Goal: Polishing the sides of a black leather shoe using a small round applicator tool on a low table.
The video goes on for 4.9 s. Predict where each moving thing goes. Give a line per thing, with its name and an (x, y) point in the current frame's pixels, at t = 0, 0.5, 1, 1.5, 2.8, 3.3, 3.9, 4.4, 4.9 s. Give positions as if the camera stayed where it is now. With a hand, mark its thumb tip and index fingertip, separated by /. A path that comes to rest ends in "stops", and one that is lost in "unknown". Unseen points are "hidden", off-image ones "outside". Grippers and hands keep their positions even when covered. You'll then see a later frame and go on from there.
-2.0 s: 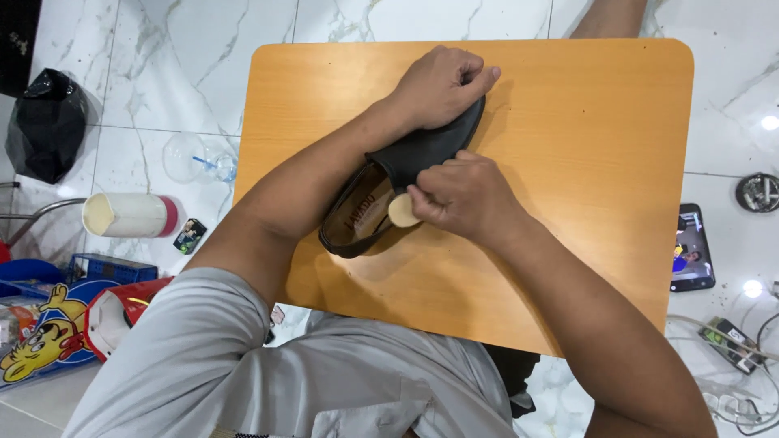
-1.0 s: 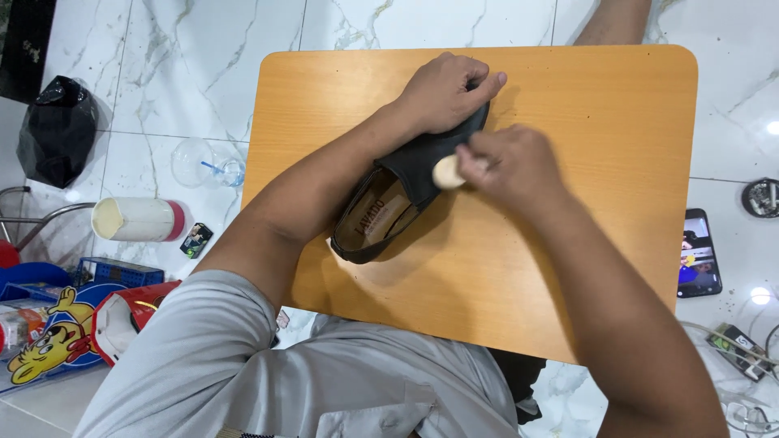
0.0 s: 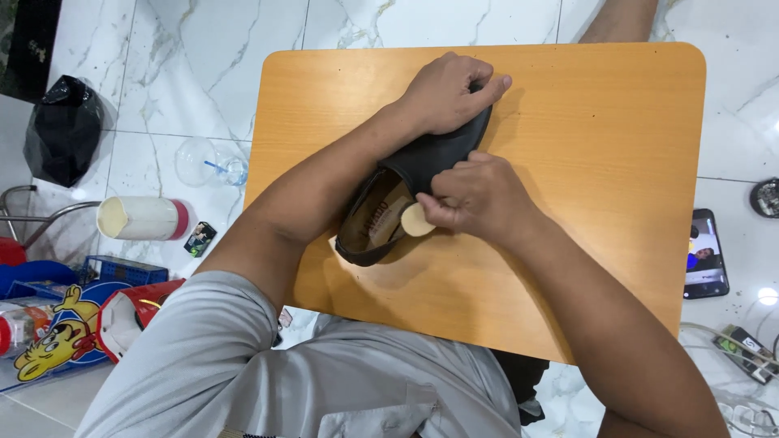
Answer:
small round wooden applicator brush: (421, 218) (424, 217) (425, 214) (427, 209) (466, 163) (453, 173) (388, 225) (401, 222) (422, 217)
left hand: (505, 81)/(463, 104) (508, 103)/(468, 109) (509, 102)/(471, 110) (509, 101)/(474, 111) (511, 96)/(472, 117) (510, 95)/(471, 115) (512, 93)/(480, 116) (517, 122)/(493, 126) (519, 136)/(491, 134)
right hand: (428, 192)/(458, 208) (429, 191)/(457, 210) (431, 187)/(459, 205) (433, 183)/(455, 200) (479, 146)/(492, 160) (464, 149)/(484, 167) (389, 204)/(403, 197) (404, 201)/(428, 204) (423, 198)/(446, 200)

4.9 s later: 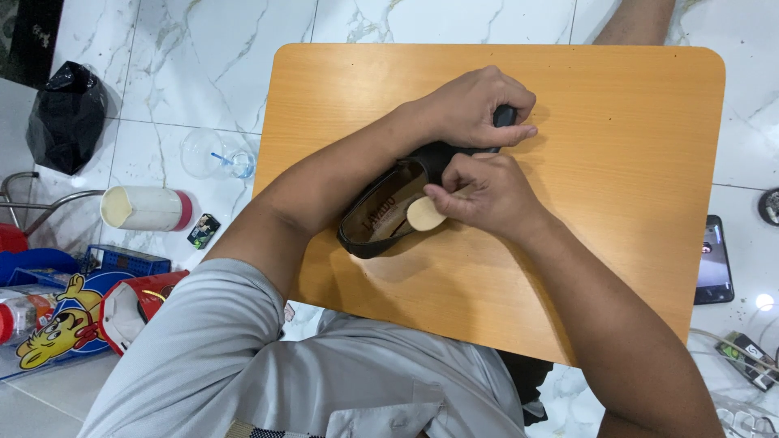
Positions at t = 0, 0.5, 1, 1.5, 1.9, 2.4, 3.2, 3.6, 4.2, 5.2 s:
small round wooden applicator brush: (428, 213) (424, 214) (438, 203) (450, 178) (405, 216) (454, 173) (464, 170) (454, 170) (421, 196) (434, 168)
left hand: (528, 133)/(499, 130) (535, 116)/(494, 125) (528, 104)/(498, 115) (527, 101)/(494, 117) (526, 99)/(497, 113) (530, 118)/(495, 119) (532, 120)/(500, 131) stops
right hand: (430, 194)/(453, 196) (437, 191)/(447, 198) (447, 178)/(467, 188) (465, 161)/(477, 172) (416, 190)/(439, 213) (476, 150)/(488, 167) (486, 153)/(493, 170) (471, 156)/(482, 168) (434, 181)/(457, 188) (447, 153)/(464, 162)

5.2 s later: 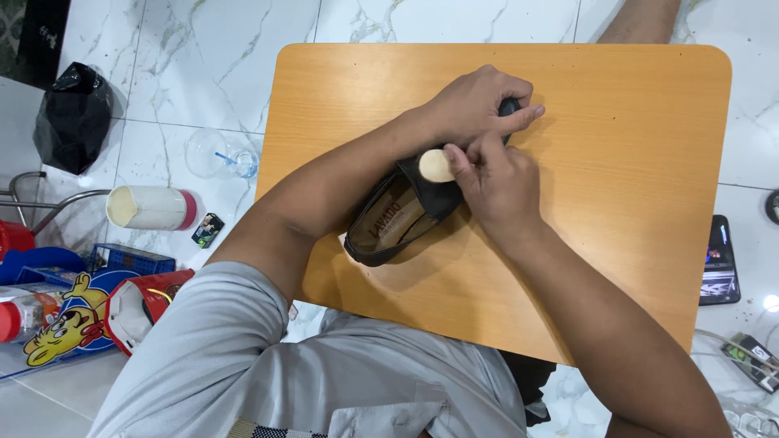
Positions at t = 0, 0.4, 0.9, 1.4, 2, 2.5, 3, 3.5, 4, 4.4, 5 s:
small round wooden applicator brush: (439, 165) (455, 157) (434, 169) (428, 195) (484, 174) (493, 169) (490, 176) (484, 182) (485, 179) (466, 202) (485, 187)
right hand: (452, 151)/(470, 159) (474, 137)/(487, 157) (452, 153)/(466, 171) (440, 174)/(466, 190) (498, 155)/(515, 173) (505, 154)/(516, 165) (501, 159)/(516, 170) (491, 164)/(509, 174) (492, 161)/(509, 174) (468, 186)/(488, 196) (491, 169)/(509, 180)

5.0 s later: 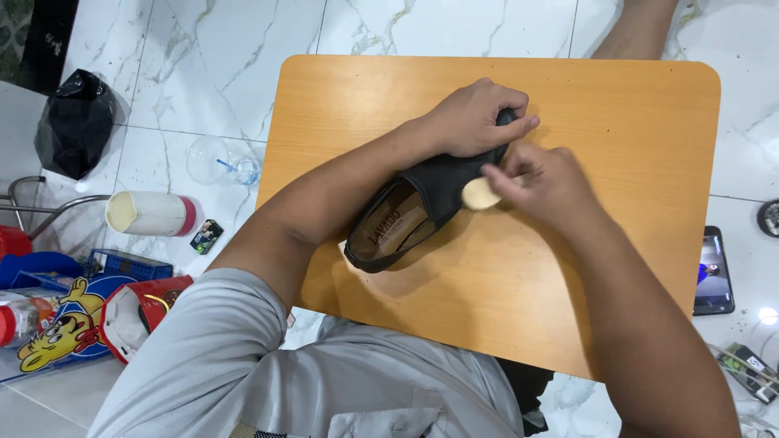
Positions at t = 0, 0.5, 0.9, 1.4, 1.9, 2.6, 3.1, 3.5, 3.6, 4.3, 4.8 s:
small round wooden applicator brush: (483, 192) (487, 181) (487, 182) (488, 182) (488, 182) (488, 182) (490, 183) (490, 183) (490, 182) (472, 195) (464, 205)
right hand: (489, 175)/(506, 186) (492, 163)/(511, 173) (493, 162)/(513, 173) (494, 163)/(513, 171) (495, 163)/(514, 173) (495, 164)/(514, 172) (495, 164)/(515, 174) (496, 163)/(515, 173) (497, 163)/(514, 173) (479, 180)/(494, 190) (467, 186)/(489, 195)

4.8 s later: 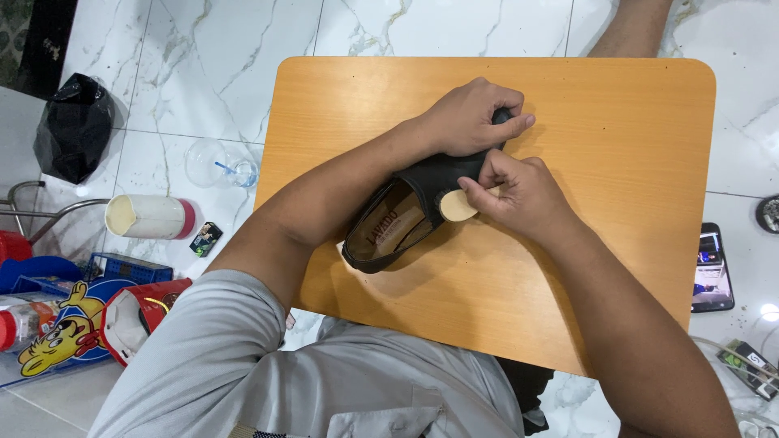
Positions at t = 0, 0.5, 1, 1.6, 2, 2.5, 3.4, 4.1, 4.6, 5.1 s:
small round wooden applicator brush: (461, 204) (463, 203) (464, 204) (465, 203) (467, 202) (468, 201) (456, 212) (486, 181) (479, 192) (486, 181)
right hand: (463, 186)/(485, 194) (465, 186)/(487, 194) (466, 183)/(487, 192) (468, 184)/(487, 193) (470, 183)/(488, 192) (470, 183)/(489, 192) (460, 194)/(476, 204) (490, 166)/(505, 179) (485, 174)/(500, 185) (494, 163)/(511, 175)

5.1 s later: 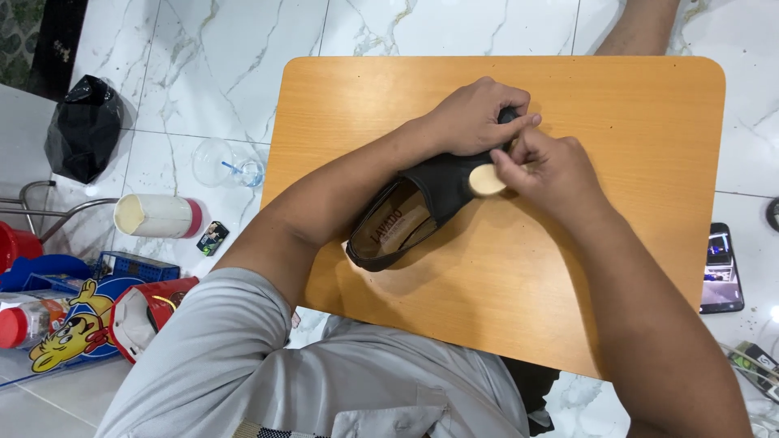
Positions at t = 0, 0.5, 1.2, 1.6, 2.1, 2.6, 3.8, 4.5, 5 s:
black leather shoe: (432, 187) (431, 189) (431, 186) (429, 187) (434, 189) (438, 187) (451, 185) stops
small round wooden applicator brush: (489, 179) (484, 189) (449, 208) (454, 195) (487, 176) (494, 173) (506, 172) (465, 197) (484, 180)
left hand: (535, 121)/(505, 132) (532, 121)/(502, 133) (532, 119)/(504, 131) (531, 110)/(495, 134) (429, 183)/(445, 164) (410, 204)/(428, 168) (424, 159)/(442, 157) (418, 154)/(426, 159) (415, 159)/(433, 157)
right hand: (498, 160)/(515, 172) (490, 173)/(505, 183) (457, 187)/(473, 203) (467, 175)/(479, 193) (504, 152)/(520, 177) (507, 149)/(522, 173) (521, 145)/(526, 176) (474, 180)/(494, 191) (491, 168)/(511, 178)

